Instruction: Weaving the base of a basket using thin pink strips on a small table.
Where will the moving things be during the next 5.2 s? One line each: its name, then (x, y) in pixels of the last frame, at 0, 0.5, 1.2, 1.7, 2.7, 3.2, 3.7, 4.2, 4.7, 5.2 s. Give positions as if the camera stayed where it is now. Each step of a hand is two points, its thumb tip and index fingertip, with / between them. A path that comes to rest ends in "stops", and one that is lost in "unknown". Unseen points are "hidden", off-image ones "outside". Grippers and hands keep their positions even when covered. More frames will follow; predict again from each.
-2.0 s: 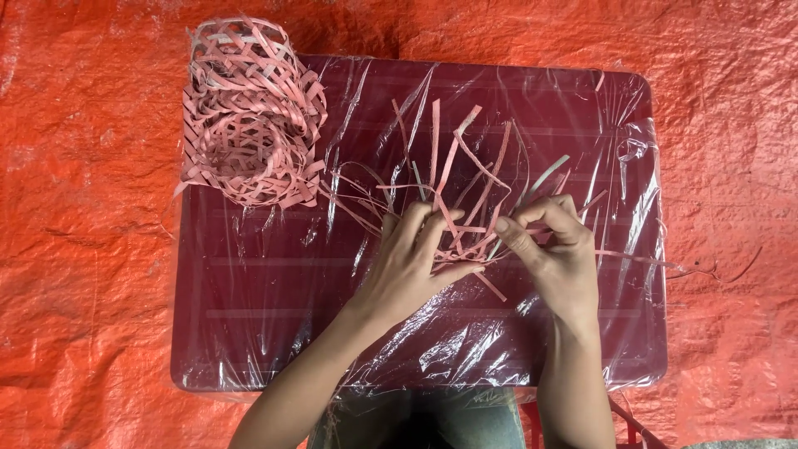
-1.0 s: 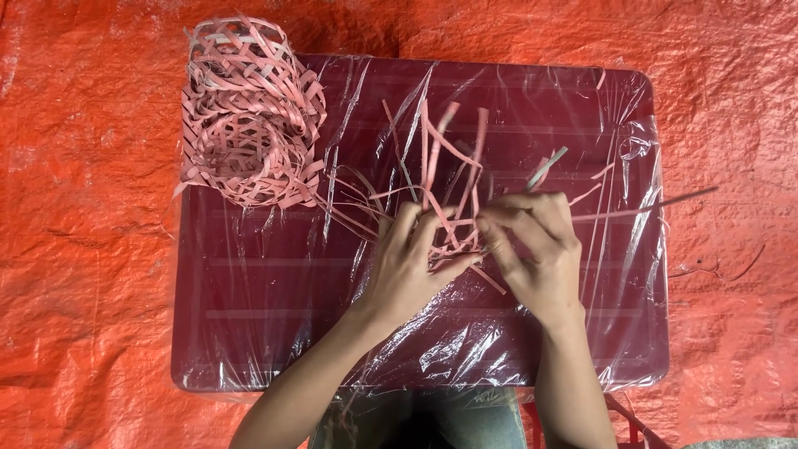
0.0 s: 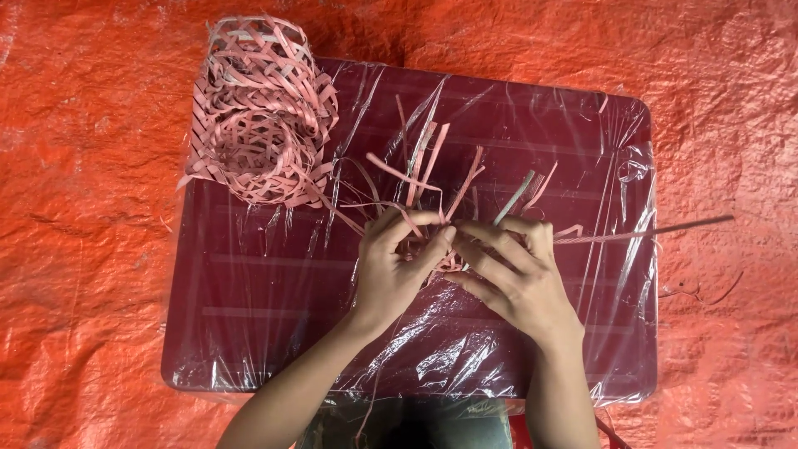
partly woven pink basket with loose strip ends: (441, 241) (447, 239) (469, 227) (474, 225) (470, 231) (470, 227) (471, 225) (468, 223) stops
left hand: (452, 236)/(444, 226) (442, 226)/(441, 219) (462, 247)/(459, 198) (465, 239)/(472, 211) (448, 245)/(478, 211) (455, 250)/(471, 203) (456, 245)/(459, 207) (458, 240)/(466, 217) (459, 241)/(460, 206) (459, 239)/(452, 201)
right hand: (448, 277)/(450, 246) (448, 269)/(455, 235) (479, 247)/(506, 219) (485, 240)/(511, 219) (464, 260)/(479, 222) (469, 248)/(480, 217) (473, 247)/(486, 206) (471, 245)/(473, 215) (470, 247)/(474, 220) (479, 238)/(493, 207)

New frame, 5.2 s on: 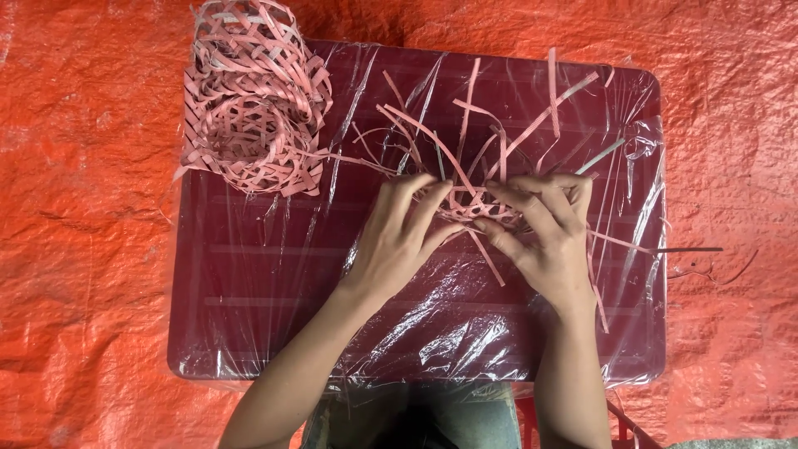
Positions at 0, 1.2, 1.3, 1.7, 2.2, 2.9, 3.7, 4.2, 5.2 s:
partly woven pink basket with loose strip ends: (469, 202) (466, 209) (466, 210) (460, 218) (457, 220) (457, 221) (462, 222) (455, 230) (458, 233)
left hand: (457, 223)/(448, 184) (450, 215)/(451, 202) (451, 218)/(450, 200) (439, 214)/(440, 196) (437, 222)/(434, 209) (440, 210)/(444, 199) (435, 211)/(435, 206) (444, 225)/(448, 196) (442, 231)/(455, 197)
right hand: (475, 221)/(489, 188) (478, 223)/(474, 197) (477, 222)/(474, 196) (469, 233)/(456, 210) (467, 238)/(454, 219) (466, 239)/(457, 207) (472, 241)/(480, 200) (465, 249)/(474, 207) (462, 256)/(462, 218)

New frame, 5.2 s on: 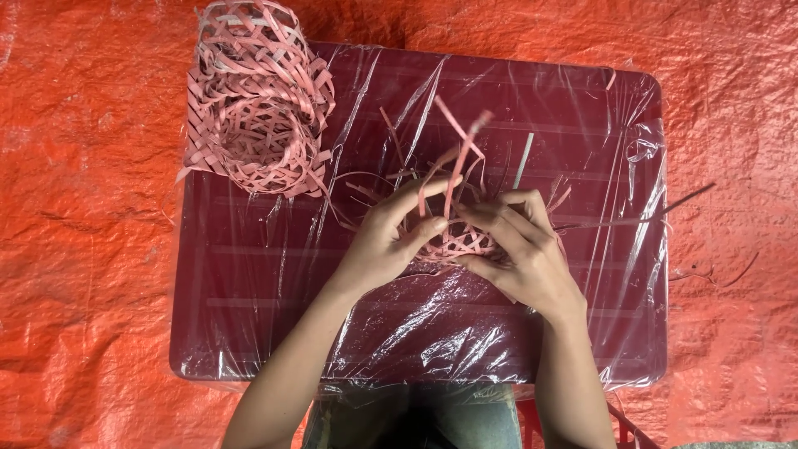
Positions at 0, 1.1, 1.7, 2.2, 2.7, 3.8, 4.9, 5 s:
left hand: (440, 230)/(453, 196) (450, 238)/(450, 226) (452, 240)/(449, 227) (448, 236)/(454, 211) (449, 232)/(460, 196) (424, 204)/(386, 139) (460, 245)/(474, 194) (459, 251)/(470, 200)
right hand: (460, 255)/(460, 217) (456, 263)/(469, 208) (451, 261)/(456, 217) (450, 256)/(460, 209) (450, 256)/(457, 217) (452, 250)/(459, 212) (460, 242)/(481, 205) (459, 241)/(478, 205)

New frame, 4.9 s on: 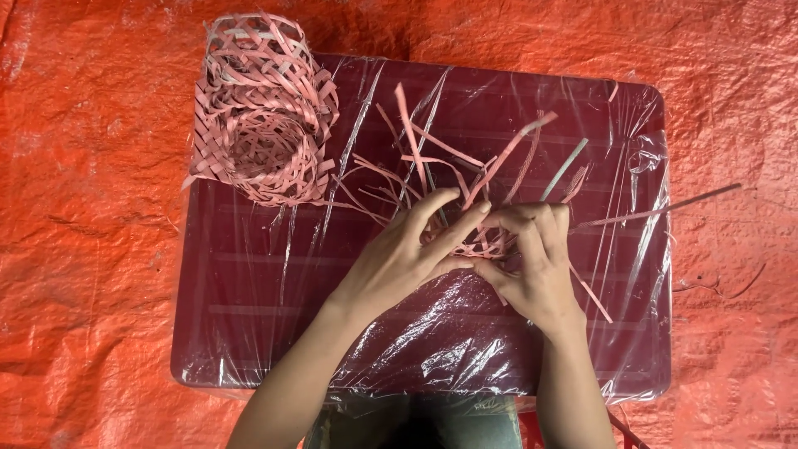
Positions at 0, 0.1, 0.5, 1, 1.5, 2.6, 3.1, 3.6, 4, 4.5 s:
partly woven pink basket with loose strip ends: (473, 237) (472, 237) (469, 236) (473, 233) (473, 231) (462, 243) (458, 246) (452, 248) (448, 249) (487, 226)
left hand: (466, 261)/(481, 211) (465, 266)/(477, 216) (471, 264)/(479, 206) (471, 257)/(472, 209) (466, 247)/(468, 218) (449, 240)/(442, 186) (452, 239)/(457, 213) (445, 232)/(443, 219) (437, 233)/(425, 195) (467, 251)/(459, 202)
right hand: (466, 256)/(488, 221) (465, 256)/(484, 221) (467, 257)/(483, 221) (472, 251)/(485, 212) (466, 246)/(478, 209) (454, 264)/(465, 238) (457, 266)/(463, 238) (456, 268)/(460, 240) (448, 268)/(453, 242) (493, 238)/(527, 211)

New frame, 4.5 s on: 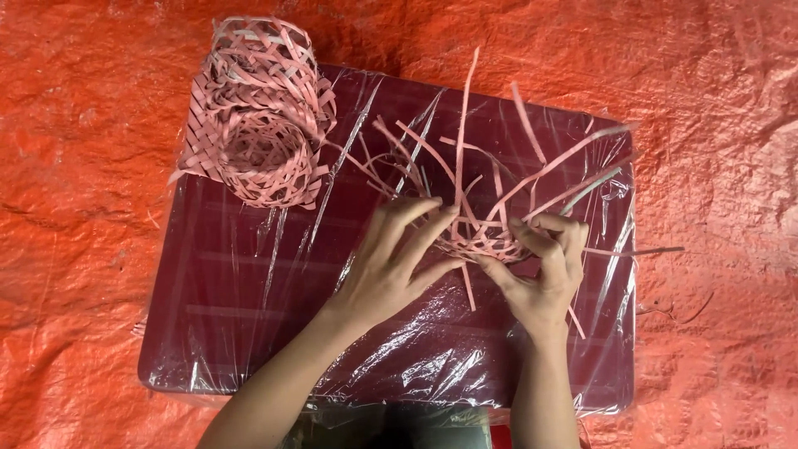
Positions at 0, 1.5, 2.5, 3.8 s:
partly woven pink basket with loose strip ends: (479, 236) (469, 234) (471, 219) (461, 234)
left hand: (459, 259)/(457, 211) (444, 248)/(455, 216) (457, 243)/(438, 209) (455, 247)/(454, 208)
right hand: (482, 248)/(517, 224) (465, 243)/(488, 218) (487, 242)/(529, 223) (464, 253)/(471, 240)

